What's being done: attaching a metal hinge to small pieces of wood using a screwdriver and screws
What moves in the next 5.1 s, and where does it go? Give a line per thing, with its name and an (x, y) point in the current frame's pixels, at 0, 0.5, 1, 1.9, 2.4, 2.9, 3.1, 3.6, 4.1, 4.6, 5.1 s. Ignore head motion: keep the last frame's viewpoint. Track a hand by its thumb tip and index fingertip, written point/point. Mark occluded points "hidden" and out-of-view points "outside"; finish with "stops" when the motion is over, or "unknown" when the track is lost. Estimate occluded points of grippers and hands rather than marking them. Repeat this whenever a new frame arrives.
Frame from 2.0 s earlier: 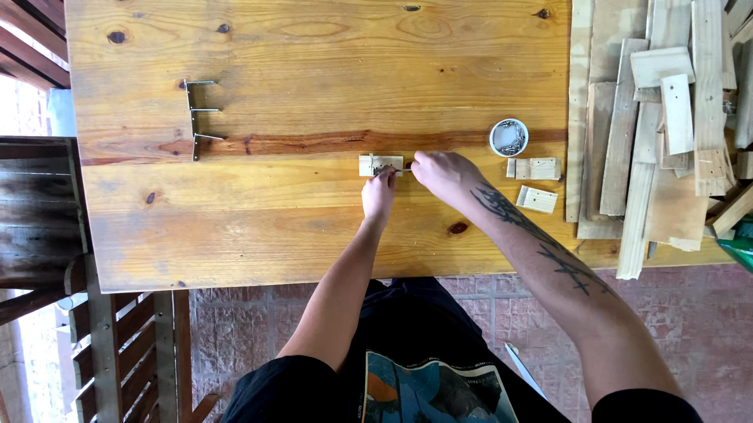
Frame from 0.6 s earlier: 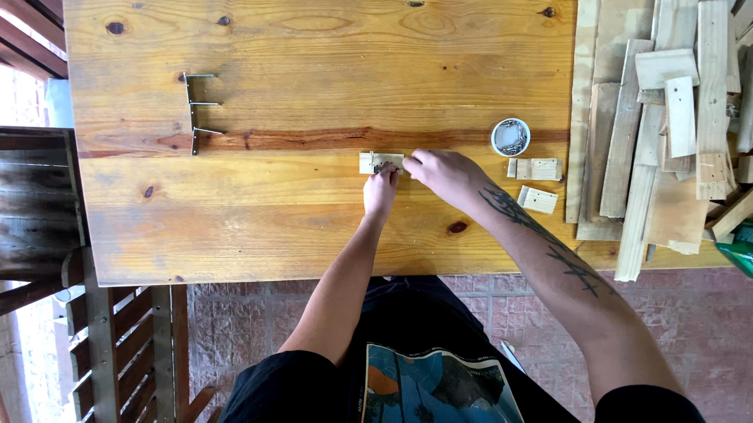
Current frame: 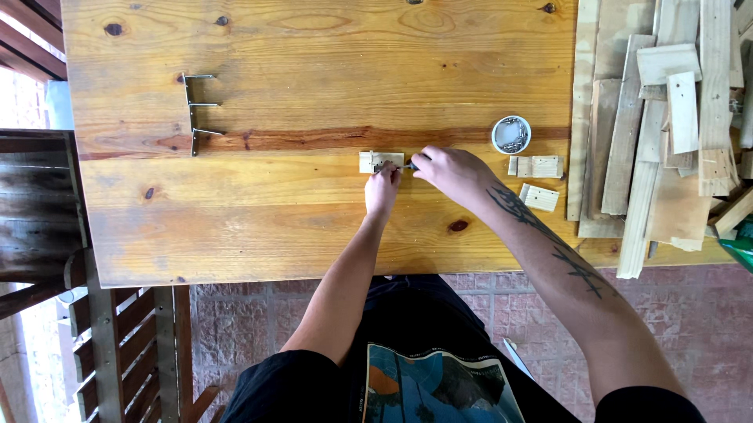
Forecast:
small wooden pieces with metal hinge: (381, 162) (381, 162) (381, 162) (381, 162) (381, 162) (381, 162) (381, 162) (381, 162) (381, 162) (383, 161) (388, 179)
screwdriver with black and green handle: (411, 166) (410, 162) (410, 164) (412, 168) (409, 168) (406, 171) (408, 172) (407, 170) (404, 172) (429, 171) (469, 194)
left hand: (398, 171)/(396, 171) (398, 171)/(395, 171) (399, 171)/(395, 172) (397, 171)/(395, 171) (396, 171)/(395, 171) (395, 171)/(394, 170) (396, 170)/(395, 170) (396, 170)/(395, 170) (397, 170)/(396, 170) (397, 170)/(397, 169) (389, 196)/(391, 191)
right hand: (419, 176)/(424, 166) (418, 174)/(416, 168) (412, 170)/(424, 158) (421, 178)/(422, 164) (422, 181)/(415, 170) (420, 182)/(417, 172) (420, 186)/(419, 173) (414, 184)/(415, 170) (418, 183)/(417, 181) (442, 173)/(443, 172) (472, 217)/(477, 219)

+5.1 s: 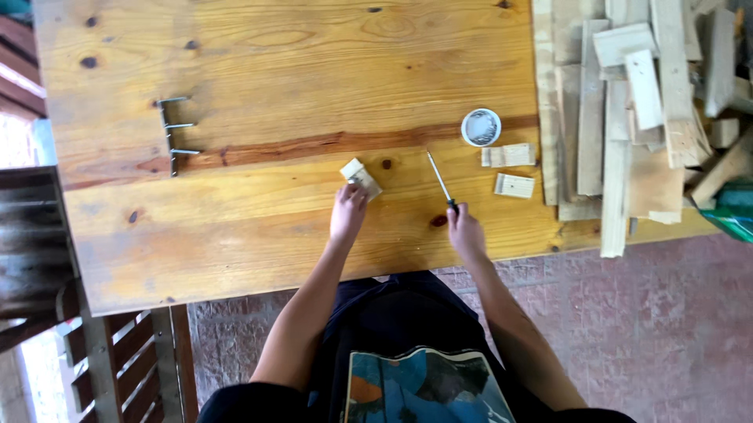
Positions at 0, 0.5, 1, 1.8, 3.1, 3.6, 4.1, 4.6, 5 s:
screwdriver with black and green handle: (444, 187) (451, 183) (451, 183) (451, 183) (451, 183) (451, 183) (451, 183) (415, 194) (396, 188)
left hand: (365, 197)/(366, 192) (361, 209)/(359, 189) (371, 209)/(363, 194) (368, 214)/(365, 188) (354, 196)/(356, 188) (358, 188)/(353, 184) stops
right hand: (447, 209)/(454, 211) (476, 150)/(479, 156) (480, 135)/(477, 137) (363, 185)/(363, 179) (355, 184)/(356, 183) (357, 185)/(356, 185) (433, 194)/(459, 180) (427, 203)/(427, 193) (411, 196)/(398, 189)

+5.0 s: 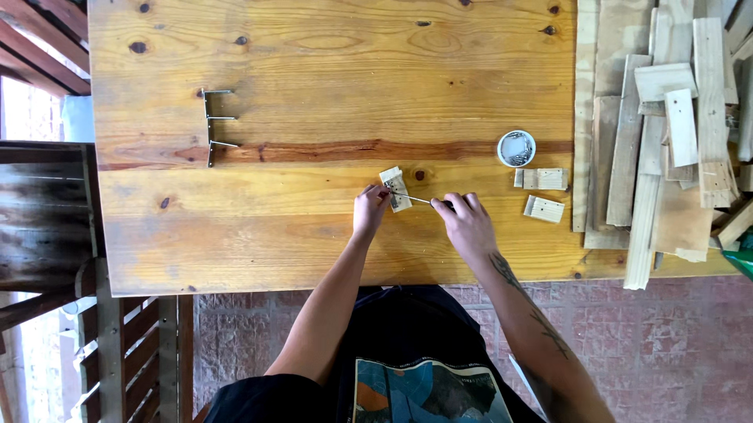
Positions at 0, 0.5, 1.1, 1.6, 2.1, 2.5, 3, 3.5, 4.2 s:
screwdriver with black and green handle: (433, 202) (411, 193) (399, 188) (397, 188) (400, 182) (393, 180) (399, 180) (398, 188) (398, 189)
right hand: (448, 211)/(436, 203) (426, 197)/(419, 198) (416, 191)/(411, 194) (416, 190)/(412, 195) (417, 187)/(414, 190) (405, 186)/(404, 188) (417, 189)/(409, 186) (416, 191)/(415, 196) (415, 189)/(412, 193)

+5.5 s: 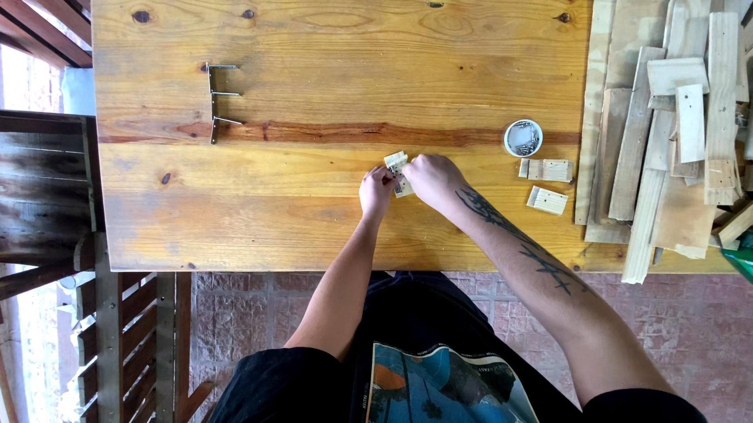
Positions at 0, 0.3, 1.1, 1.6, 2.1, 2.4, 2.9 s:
small wooden pieces with metal hinge: (399, 174) (399, 174) (398, 174) (393, 179) (393, 187) (400, 193) (390, 182)
screwdriver with black and green handle: (402, 173) (405, 174) (403, 172) (460, 192) (477, 193) stops
left hand: (403, 180)/(392, 180) (402, 181)/(391, 180) (398, 182)/(391, 180) (394, 182)/(387, 184) (399, 194)/(390, 194) (399, 198)/(384, 195) (383, 203)/(388, 163)
right hand: (419, 177)/(419, 181) (419, 180)/(421, 184) (419, 177)/(419, 177) (468, 207)/(475, 203) (479, 210)/(495, 198) (414, 224)/(416, 193) (400, 196)/(399, 193)

